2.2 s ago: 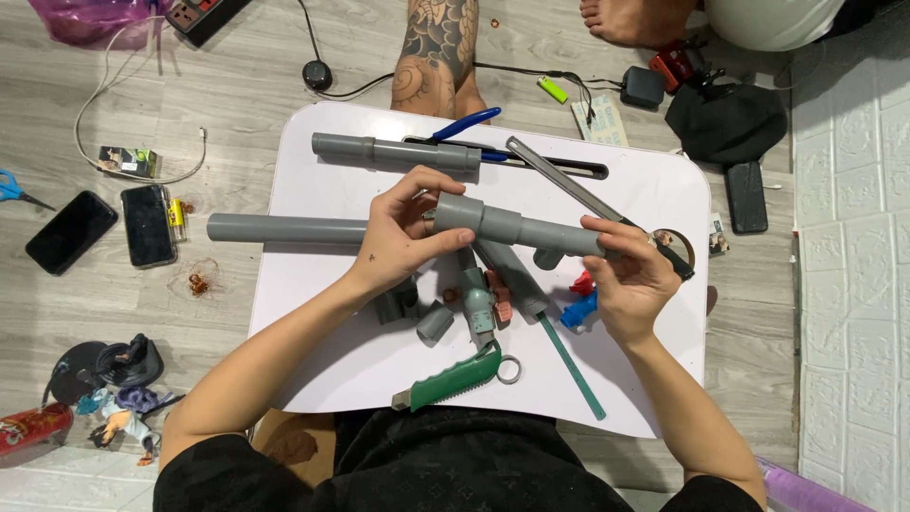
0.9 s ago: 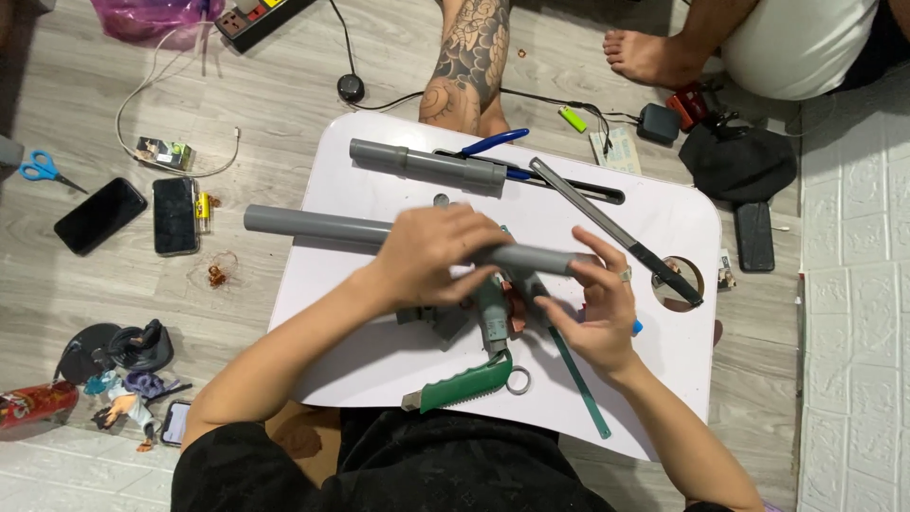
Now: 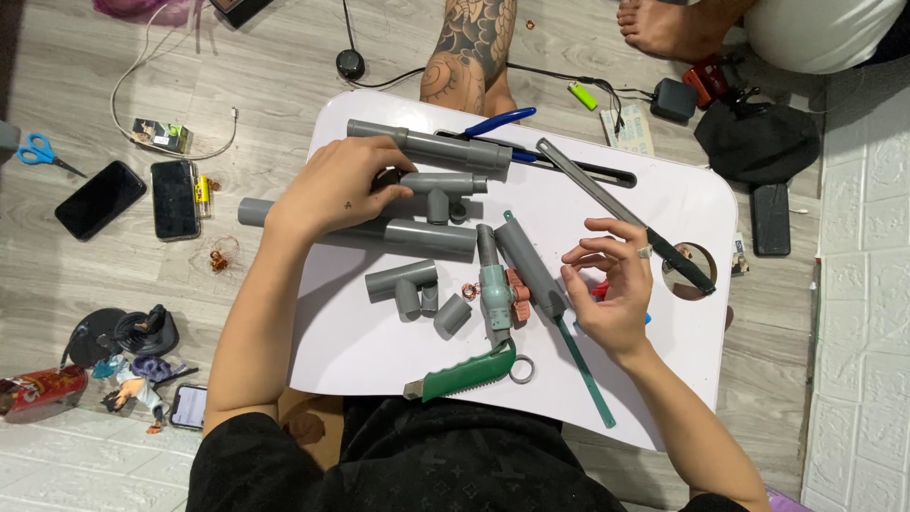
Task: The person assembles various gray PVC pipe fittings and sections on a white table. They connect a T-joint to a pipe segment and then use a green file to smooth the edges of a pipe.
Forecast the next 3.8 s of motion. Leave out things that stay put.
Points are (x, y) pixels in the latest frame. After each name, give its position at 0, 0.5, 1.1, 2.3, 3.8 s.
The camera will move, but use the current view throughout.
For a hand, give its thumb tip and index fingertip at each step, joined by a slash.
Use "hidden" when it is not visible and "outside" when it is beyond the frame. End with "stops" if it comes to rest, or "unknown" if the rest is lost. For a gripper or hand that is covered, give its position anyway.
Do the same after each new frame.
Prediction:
left hand: (403, 194)/(404, 173) (410, 198)/(409, 169) (411, 180)/(419, 167) (410, 180)/(419, 166) (501, 225)/(515, 220)
right hand: (562, 262)/(582, 241) (552, 267)/(568, 244) (568, 256)/(564, 256) (564, 260)/(559, 266) (630, 220)/(657, 197)

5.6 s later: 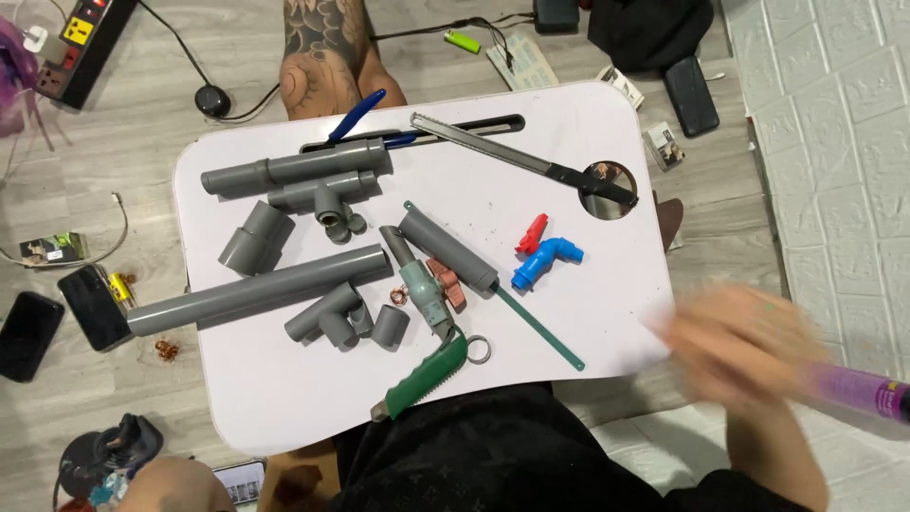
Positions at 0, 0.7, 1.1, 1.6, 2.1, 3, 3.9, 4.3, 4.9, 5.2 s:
blue plastic faucet with red handle: (545, 256) (469, 317) (409, 293) (303, 234) (281, 246) stops
thin green hacksaw blade: (503, 294) (503, 294) (503, 294) (511, 295) (555, 221) (513, 206) (502, 211) (494, 212) stops
short gray PVC pipe: (448, 250) (448, 250) (448, 250) (448, 250) (462, 262) (455, 224) (457, 223) (455, 220) (447, 208) (446, 204)
left hand: (225, 497)/outside (452, 360)/(440, 305) (373, 325)/(345, 304) (263, 250)/(256, 238) (450, 282)/(465, 253) (456, 234)/(454, 205) (455, 230)/(449, 201) (455, 231)/(444, 203) (454, 220)/(429, 198) (448, 212)/(430, 179)
right hand: (682, 318)/(665, 326) (479, 324)/(464, 306) (428, 353)/(407, 319) (552, 347)/(564, 342) (620, 298)/(616, 280) (578, 264)/(565, 260) (560, 295)/(538, 264) (557, 289)/(529, 259) stops

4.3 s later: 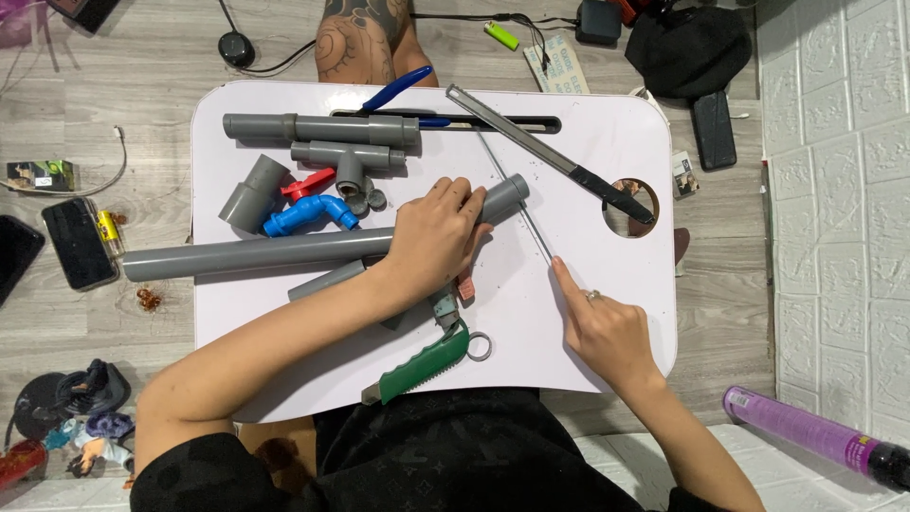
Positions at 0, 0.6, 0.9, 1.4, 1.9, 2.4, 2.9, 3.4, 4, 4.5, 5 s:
thin green hacksaw blade: (522, 209) (518, 207) (520, 210) (520, 208) (525, 211) (589, 245) (498, 150) (501, 170) (508, 183) (495, 166) (484, 139)
short gray PVC pipe: (483, 210) (475, 198) (476, 194) (469, 190) (469, 192) (467, 188) (470, 189) (470, 190) (471, 193) (470, 195) (471, 208)
left hand: (487, 221)/(480, 191) (486, 210)/(464, 184) (482, 201)/(469, 164) (475, 203)/(458, 174) (476, 202)/(461, 178) (471, 199)/(452, 180) (478, 202)/(464, 171) (476, 201)/(466, 173) (482, 202)/(465, 180) (479, 203)/(461, 181) (481, 213)/(464, 189)
right hand: (576, 295)/(554, 261) (575, 293)/(550, 263) (580, 296)/(553, 264) (587, 293)/(558, 266) (591, 298)/(559, 267) (682, 342)/(654, 296) (559, 249)/(536, 217) (554, 256)/(532, 221) (569, 279)/(543, 244) (563, 258)/(535, 221) (548, 238)/(517, 200)

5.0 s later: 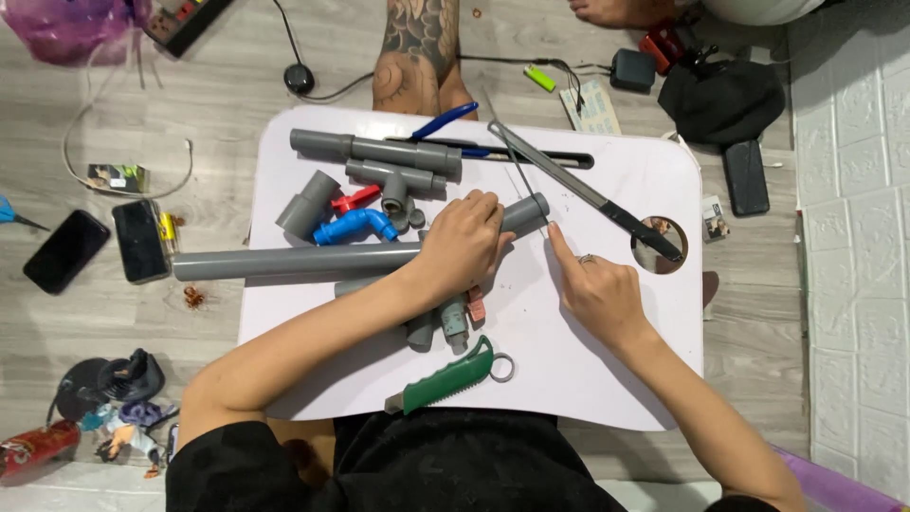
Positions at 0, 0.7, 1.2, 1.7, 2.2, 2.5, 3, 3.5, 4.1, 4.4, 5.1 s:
thin green hacksaw blade: (519, 165) (524, 178) (530, 183) (531, 193) (520, 172) (532, 190) (518, 168) (514, 163) (532, 212) stops
left hand: (513, 232)/(498, 209) (515, 227)/(499, 212) (515, 225)/(495, 208) (509, 220)/(490, 207) (516, 224)/(500, 210) (515, 223)/(499, 209) (517, 225)/(498, 210) (516, 221)/(498, 203) (509, 215)/(495, 187) (520, 226)/(520, 223) (536, 251)/(563, 238)
right hand: (575, 259)/(547, 221) (574, 260)/(549, 224) (579, 272)/(553, 234) (596, 280)/(567, 244) (581, 255)/(552, 217) (593, 278)/(567, 242) (574, 254)/(548, 218) (578, 249)/(554, 212) (573, 222)/(562, 204) (583, 210)/(572, 203) (564, 234)/(554, 226)

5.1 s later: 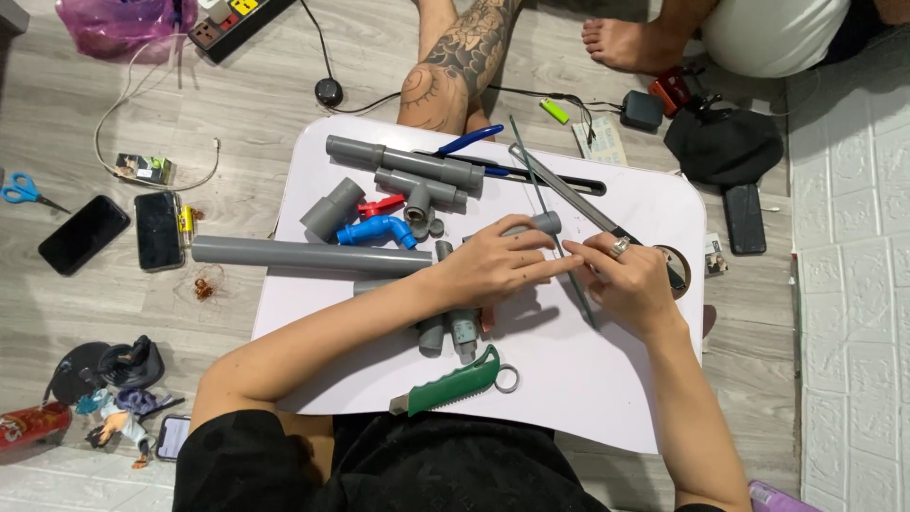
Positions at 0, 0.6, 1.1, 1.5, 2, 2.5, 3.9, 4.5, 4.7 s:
thin green hacksaw blade: (553, 228) (557, 229) (546, 179) (537, 163) (533, 175) (529, 184) stops
short gray PVC pipe: (516, 235) (523, 234) (530, 223) (531, 214) (524, 230) (498, 197) (520, 232) (497, 200) (512, 220)
left hand: (554, 266)/(582, 255) (534, 257)/(540, 222) (535, 230)/(540, 199) (542, 227)/(537, 192) (514, 231)/(523, 209) (490, 215)/(492, 180) (505, 236)/(515, 221) (489, 218)/(491, 191) (507, 229)/(507, 208)
right hand: (578, 254)/(570, 245) (556, 273)/(586, 277) (579, 246)/(583, 243) (591, 243)/(586, 233) (580, 256)/(579, 250) (581, 260)/(581, 260) stops

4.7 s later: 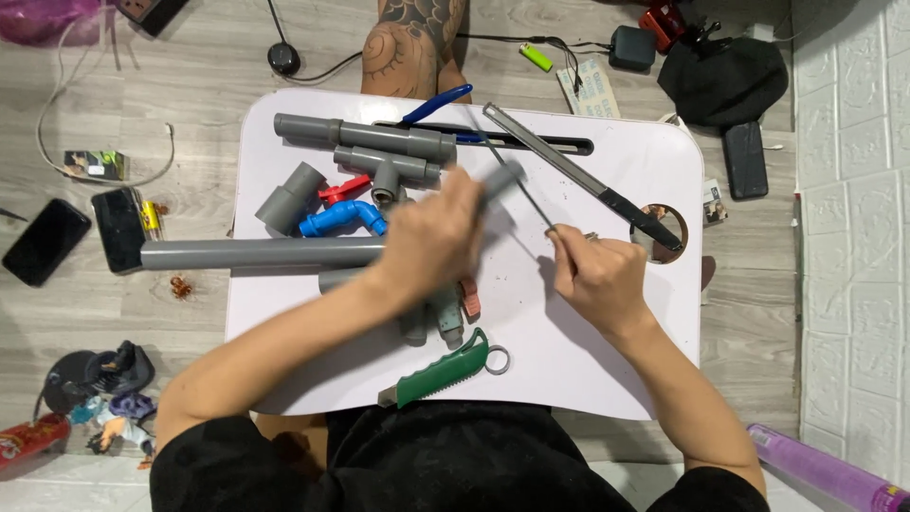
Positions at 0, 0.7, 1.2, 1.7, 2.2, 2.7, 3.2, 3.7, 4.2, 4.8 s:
thin green hacksaw blade: (498, 156) (500, 152) (495, 151) (495, 152) (498, 151) (494, 149) (490, 129) (493, 129) (505, 127) (528, 120)
short gray PVC pipe: (482, 195) (488, 190) (466, 170) (458, 164) (486, 192) (479, 183) (496, 206) (496, 202) stops
left hand: (477, 205)/(475, 182) (478, 200)/(476, 177) (462, 190)/(456, 166) (457, 185)/(449, 157) (479, 201)/(475, 184) (474, 201)/(469, 181) (490, 218)/(489, 195) (496, 216)/(489, 190) (504, 217)/(492, 186) (498, 203)/(490, 165)
right hand: (559, 230)/(558, 236) (562, 226)/(559, 231) (564, 222)/(560, 232) (563, 226)/(561, 233) (561, 228)/(559, 232) (559, 225)/(557, 232) (551, 223)/(550, 229) (553, 222)/(539, 224) (560, 219)/(540, 220) (567, 218)/(548, 219)

